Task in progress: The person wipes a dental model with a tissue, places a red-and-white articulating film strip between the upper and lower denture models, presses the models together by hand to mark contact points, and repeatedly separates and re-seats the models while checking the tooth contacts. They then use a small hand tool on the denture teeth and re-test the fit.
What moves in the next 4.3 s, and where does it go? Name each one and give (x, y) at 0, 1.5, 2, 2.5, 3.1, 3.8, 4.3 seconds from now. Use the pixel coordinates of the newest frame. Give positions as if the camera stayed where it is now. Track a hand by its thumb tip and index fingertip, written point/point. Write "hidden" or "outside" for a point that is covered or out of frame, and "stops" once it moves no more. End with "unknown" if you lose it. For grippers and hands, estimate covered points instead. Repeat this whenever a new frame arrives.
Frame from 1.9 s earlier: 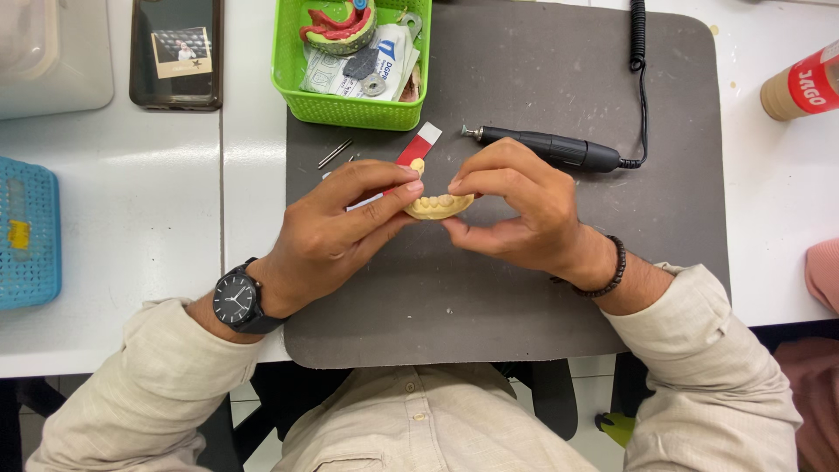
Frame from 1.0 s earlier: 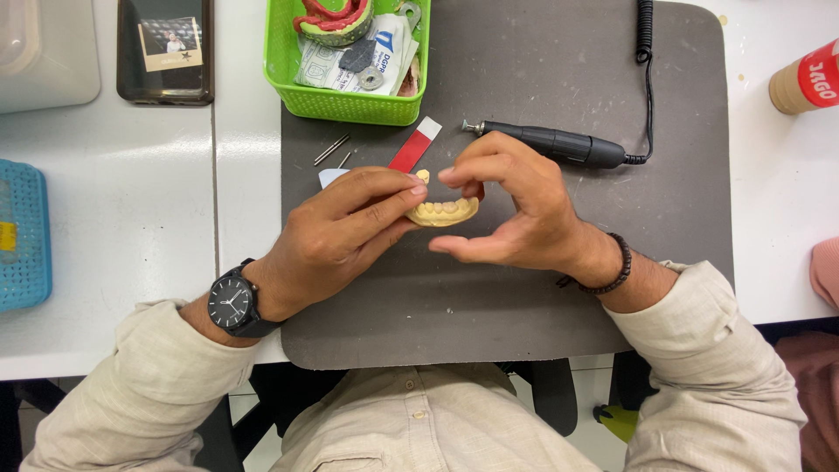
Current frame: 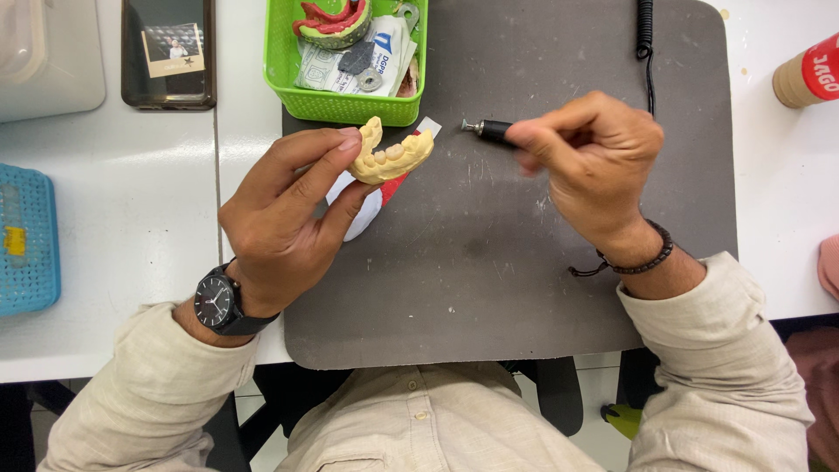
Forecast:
yellow lower dental model: (388, 157) (441, 214) (388, 147) (438, 187) (441, 194) (377, 124) (412, 156)
pale blue upper dental model: (361, 210) (361, 210) (361, 210) (361, 210) (361, 210) (361, 210) (550, 104)
left hand: (371, 179)/(355, 138) (415, 234)/(421, 196) (366, 165)/(357, 134) (412, 208)/(412, 170) (416, 214)/(418, 178) (362, 144)/(344, 112) (390, 173)/(383, 149)
right hand: (546, 114)/(543, 146) (437, 237)/(455, 188) (430, 191)/(462, 148) (451, 209)/(469, 148) (445, 215)/(438, 184) (380, 250)/(364, 170) (613, 52)/(536, 87)

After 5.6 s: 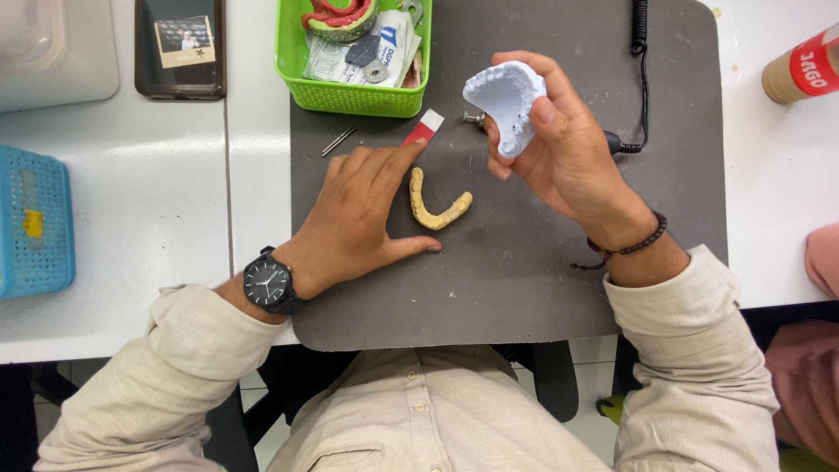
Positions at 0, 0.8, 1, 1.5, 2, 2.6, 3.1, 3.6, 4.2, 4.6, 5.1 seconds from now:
yellow lower dental model: (435, 214) hidden hidden hidden hidden (429, 152) (455, 183) (455, 186) (477, 227) (462, 227) (446, 212)
pale blue upper dental model: (506, 101) (434, 196) (436, 196) (436, 204) (444, 184) (422, 126) (435, 152) (432, 154) (450, 189) (438, 192) (441, 186)
left hand: (435, 254)/(419, 140) (428, 240)/(403, 118) (429, 240)/(411, 123) (422, 236)/(424, 160) (420, 215)/(444, 195) (422, 173)/(402, 103) (408, 186)/(418, 138) (410, 192)/(418, 146) (427, 247)/(432, 189) (446, 251)/(421, 173) (422, 222)/(441, 165)
right hand: (537, 105)/(492, 65) (441, 237)/(406, 195) (441, 236)/(408, 193) (451, 256)/(427, 172) (432, 220)/(435, 126) (433, 192)/(460, 146) (443, 213)/(468, 192) (447, 223)/(468, 196) (466, 232)/(478, 249) (448, 237)/(458, 244) (439, 216)/(448, 158)

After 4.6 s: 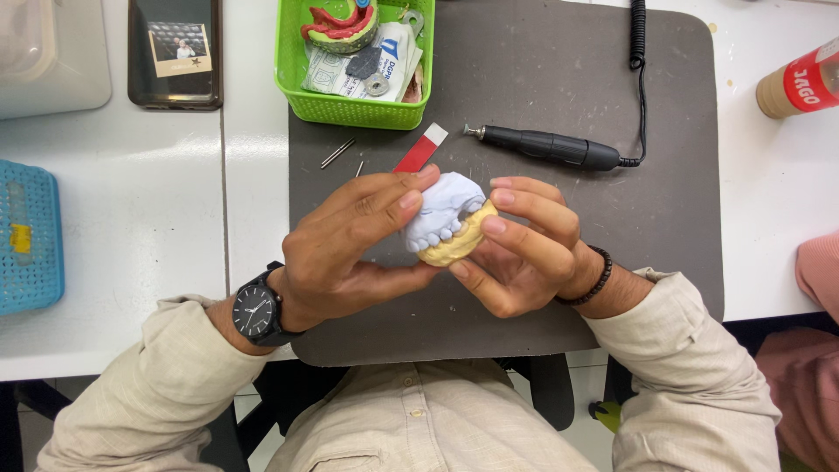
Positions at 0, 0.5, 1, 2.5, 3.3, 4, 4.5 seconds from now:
yellow lower dental model: (461, 239) (445, 222) (449, 217) (398, 236) (398, 237) (398, 237) (420, 237)
pale blue upper dental model: (440, 210) (441, 200) (446, 193) (419, 217) (421, 216) (421, 215) (429, 219)
left hand: (445, 262)/(422, 188) (420, 232)/(441, 177) (426, 232)/(446, 166) (433, 230)/(418, 183) (438, 234)/(419, 182) (437, 236)/(420, 182) (433, 234)/(427, 182)
right hand: (446, 247)/(458, 256) (437, 225)/(448, 169) (442, 219)/(449, 166) (438, 249)/(478, 221) (442, 249)/(479, 220) (443, 251)/(479, 220) (427, 245)/(436, 187)

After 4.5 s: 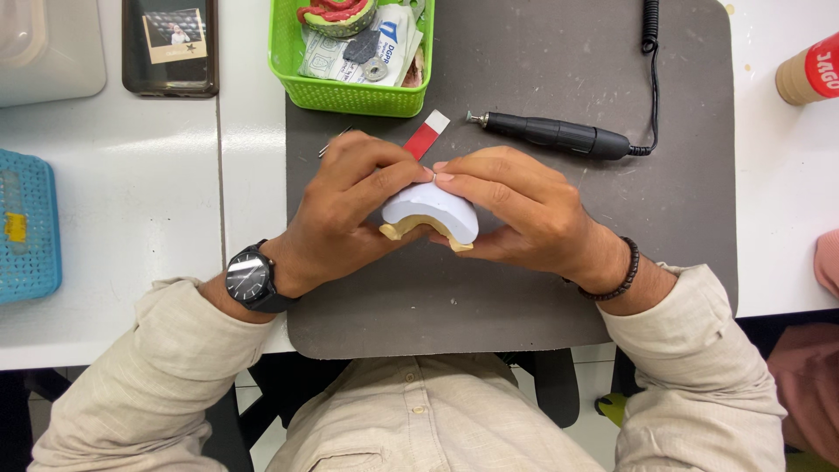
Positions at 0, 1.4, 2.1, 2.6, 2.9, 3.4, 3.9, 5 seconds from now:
yellow lower dental model: (422, 228) (409, 229) (410, 305) (414, 285) (422, 238) (424, 229) (423, 230) (425, 242)
pale blue upper dental model: (431, 210) (446, 216) (463, 290) (460, 265) (445, 216) (440, 205) (439, 208) (433, 218)
left hand: (436, 226)/(429, 172) (424, 226)/(445, 189) (442, 284)/(452, 255) (441, 276)/(446, 230) (428, 247)/(439, 189) (424, 236)/(435, 181) (425, 238)/(433, 183) (424, 242)/(425, 199)
right hand: (430, 237)/(438, 177) (448, 240)/(451, 189) (486, 310)/(479, 261) (468, 290)/(473, 229) (442, 251)/(460, 188) (439, 247)/(455, 183) (440, 246)/(451, 185) (439, 256)/(451, 197)

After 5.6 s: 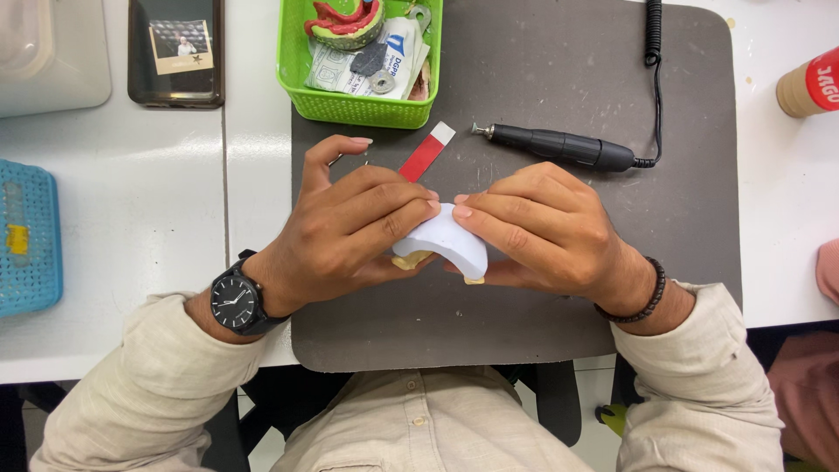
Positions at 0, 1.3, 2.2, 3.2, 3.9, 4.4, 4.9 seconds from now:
yellow lower dental model: (414, 261) (424, 202) (473, 216) (481, 239) (454, 205) (463, 195) (463, 187)
pale blue upper dental model: (446, 240) (413, 180) (441, 197) (444, 225) (423, 187) (428, 185) (432, 172)
left hand: (437, 259)/(436, 215) (423, 228)/(416, 161) (428, 242)/(448, 159) (434, 289)/(449, 187) (422, 215)/(442, 151) (421, 214)/(434, 136) (418, 224)/(431, 136)
right hand: (451, 263)/(458, 214) (445, 250)/(456, 203) (460, 264)/(483, 229) (475, 286)/(489, 260) (441, 256)/(462, 201) (445, 247)/(472, 180) (448, 230)/(465, 195)

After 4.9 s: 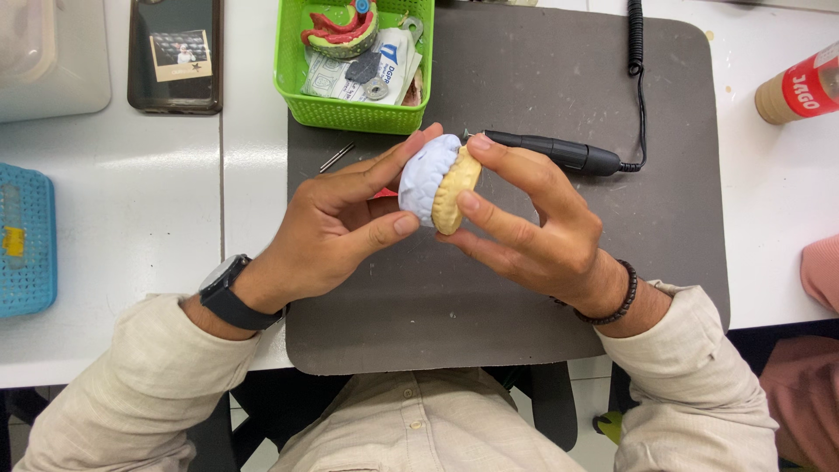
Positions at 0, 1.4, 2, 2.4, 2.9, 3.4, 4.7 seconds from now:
yellow lower dental model: (455, 191) (454, 210) (441, 193) (447, 188) (452, 192) (448, 188) (463, 183)
left hand: (412, 228)/(424, 142) (398, 222)/(423, 163) (399, 199)/(416, 146) (400, 202)/(418, 138) (401, 217)/(419, 146) (401, 211)/(414, 142) (422, 236)/(412, 140)
right hand: (442, 235)/(457, 199) (449, 231)/(431, 243) (439, 229)/(428, 223) (443, 233)/(441, 211) (447, 235)/(441, 226) (446, 224)/(438, 216) (461, 248)/(471, 151)

